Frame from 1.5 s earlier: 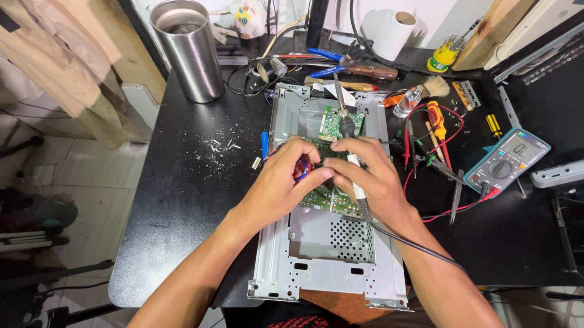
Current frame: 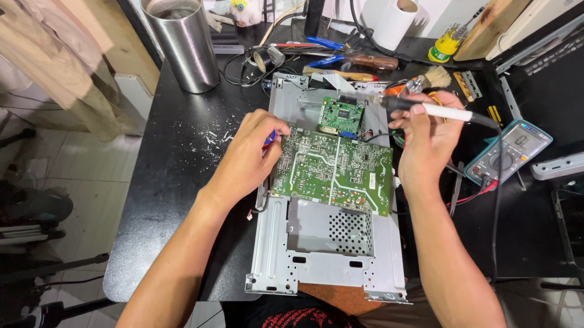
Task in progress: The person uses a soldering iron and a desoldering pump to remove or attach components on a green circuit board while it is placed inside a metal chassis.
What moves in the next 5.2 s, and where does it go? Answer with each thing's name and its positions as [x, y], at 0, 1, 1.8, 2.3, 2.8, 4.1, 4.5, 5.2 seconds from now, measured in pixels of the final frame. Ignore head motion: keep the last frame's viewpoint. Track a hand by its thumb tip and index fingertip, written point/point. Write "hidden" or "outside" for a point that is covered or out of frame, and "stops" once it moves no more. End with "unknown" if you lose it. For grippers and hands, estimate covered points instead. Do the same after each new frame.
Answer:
soldering iron with white and black handle: [415, 108] [396, 127] [379, 116] [377, 113] [375, 112] [382, 118] [385, 121] [387, 125]
small red and blue solder wire spool: [270, 139] [266, 150] [265, 151] [267, 153] [269, 153] [273, 156] stops
left hand: [280, 142]/[285, 132] [281, 155]/[286, 149] [281, 157]/[285, 149] [282, 159]/[287, 151] [284, 160]/[288, 153] [288, 163]/[292, 156] stops
right hand: [417, 108]/[440, 94] [399, 115]/[411, 98] [380, 101]/[388, 79] [376, 101]/[381, 78] [376, 102]/[380, 77] [384, 106]/[392, 83] [387, 113]/[397, 90] [390, 117]/[403, 98]

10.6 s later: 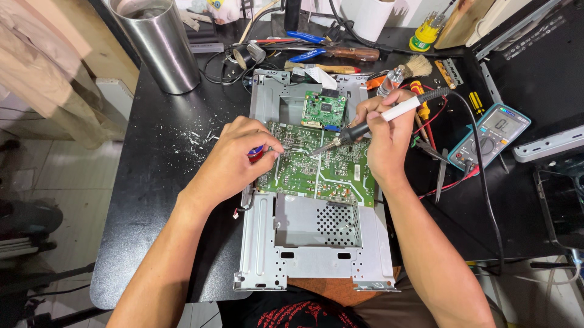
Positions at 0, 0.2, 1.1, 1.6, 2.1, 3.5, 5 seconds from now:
soldering iron with white and black handle: [371, 122] [371, 124] [370, 123] [372, 121] [370, 122] [379, 114] [383, 99]
small red and blue solder wire spool: [256, 153] [256, 153] [257, 155] [256, 152] [253, 150] [237, 133] [212, 122]
left hand: [275, 158]/[278, 152] [275, 158]/[278, 152] [276, 160]/[278, 153] [273, 157]/[277, 150] [270, 153]/[276, 145] [249, 136]/[258, 118] [218, 130]/[211, 110]
right hand: [372, 116]/[388, 102] [371, 116]/[387, 103] [372, 114]/[387, 102] [373, 112]/[386, 101] [369, 112]/[383, 102] [382, 102]/[393, 99] [386, 94]/[399, 90]

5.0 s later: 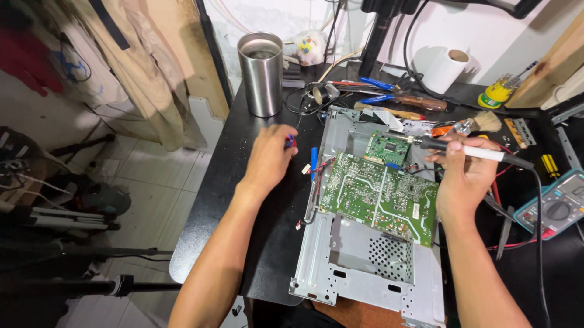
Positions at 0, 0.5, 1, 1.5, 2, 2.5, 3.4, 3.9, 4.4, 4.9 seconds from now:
soldering iron with white and black handle: [452, 148] [457, 146] [465, 143] [452, 155] [441, 160] [451, 157] [454, 156] [455, 155] [453, 157] [443, 164]
blue and silver desoldering pump: [314, 166] [306, 171] [299, 175] [250, 109] [266, 107] [254, 109] [246, 109] [246, 103] [235, 115] [235, 112]
left hand: [294, 150]/[293, 132] [313, 151]/[313, 144] [297, 153]/[291, 152] [233, 76]/[231, 66] [249, 77]/[251, 60] [237, 87]/[243, 67] [248, 97]/[246, 84] [248, 90]/[240, 68] [206, 88]/[233, 104] [218, 102]/[233, 105]
right hand: [455, 143]/[469, 141] [464, 143]/[472, 143] [472, 140]/[476, 141] [460, 146]/[469, 148] [443, 151]/[453, 153] [458, 148]/[463, 152] [463, 146]/[470, 150] [464, 147]/[471, 150] [460, 147]/[467, 151] [448, 154]/[457, 157]

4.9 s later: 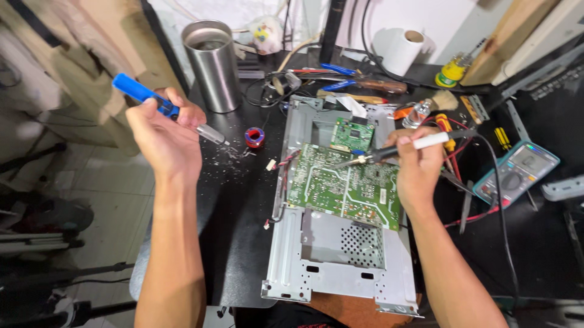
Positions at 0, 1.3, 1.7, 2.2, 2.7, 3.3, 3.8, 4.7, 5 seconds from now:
soldering iron with white and black handle: [401, 147] [391, 152] [391, 151] [391, 151] [392, 150] [395, 149] [399, 150] [402, 150] [396, 152]
blue and silver desoldering pump: [173, 112] [268, 136] [270, 148] [276, 156] [282, 159] [279, 151] [223, 115] [208, 110] [250, 118]
left hand: [154, 102]/[173, 104] [267, 135]/[269, 125] [272, 148]/[270, 137] [280, 157]/[278, 148] [289, 161]/[285, 153] [283, 149]/[279, 137] [162, 87]/[222, 107] [196, 101]/[211, 97] [244, 117]/[251, 100]
right hand: [406, 136]/[415, 138] [391, 141]/[402, 140] [392, 141]/[402, 140] [391, 141]/[402, 140] [391, 141]/[401, 140] [395, 140]/[405, 141] [401, 140]/[411, 141] [403, 138]/[413, 142] [397, 140]/[409, 142]

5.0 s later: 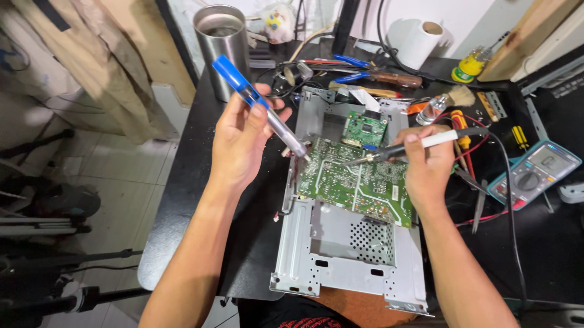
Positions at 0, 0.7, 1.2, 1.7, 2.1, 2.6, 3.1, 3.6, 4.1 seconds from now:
soldering iron with white and black handle: [411, 146] [405, 147] [407, 146] [405, 147] [405, 147] [413, 145] [423, 135] [398, 123] [405, 122]
blue and silver desoldering pump: [263, 107] [293, 124] [294, 136] [298, 142] [302, 147] [303, 141] [257, 90] [256, 103] [276, 131]
left hand: [257, 105]/[264, 88] [294, 127]/[293, 115] [298, 140]/[297, 129] [302, 146]/[302, 135] [308, 151]/[307, 138] [312, 146]/[310, 134] [204, 59]/[255, 75] [206, 59]/[250, 103] [271, 96]/[282, 123]
right hand: [412, 134]/[424, 136] [407, 136]/[419, 136] [408, 136]/[419, 136] [407, 136]/[416, 137] [407, 135]/[415, 138] [413, 134]/[423, 136] [425, 130]/[424, 127] [387, 144]/[386, 132] [387, 143]/[392, 128]

